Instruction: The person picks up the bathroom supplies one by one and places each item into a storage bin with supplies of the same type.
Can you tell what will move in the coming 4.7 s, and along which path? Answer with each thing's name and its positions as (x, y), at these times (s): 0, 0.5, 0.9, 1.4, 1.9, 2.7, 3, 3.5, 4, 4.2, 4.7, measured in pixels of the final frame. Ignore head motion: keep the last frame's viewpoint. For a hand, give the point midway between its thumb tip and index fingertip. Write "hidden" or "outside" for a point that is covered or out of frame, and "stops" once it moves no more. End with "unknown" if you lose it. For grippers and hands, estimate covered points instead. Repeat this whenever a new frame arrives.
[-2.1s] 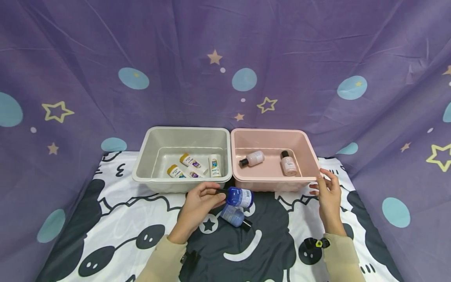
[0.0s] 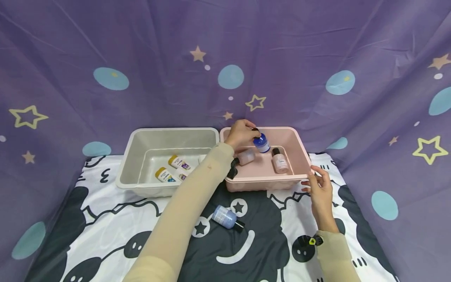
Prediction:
dark blue bottle with black cap: (261, 143) (254, 171) stops
left hand: (253, 132) (254, 127) (248, 134) (231, 162) (225, 190) (213, 205) (213, 207) stops

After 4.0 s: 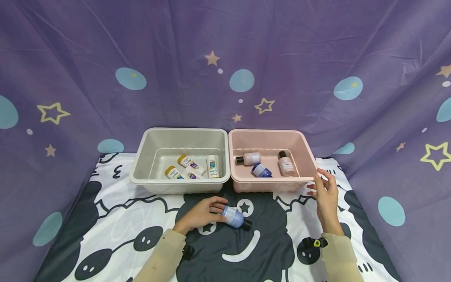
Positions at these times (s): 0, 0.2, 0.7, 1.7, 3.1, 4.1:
light blue bottle with black cap: (235, 218) (235, 217) (237, 214) (250, 189) (277, 136) (276, 174)
left hand: (222, 210) (222, 210) (222, 208) (233, 183) (265, 130) (263, 134)

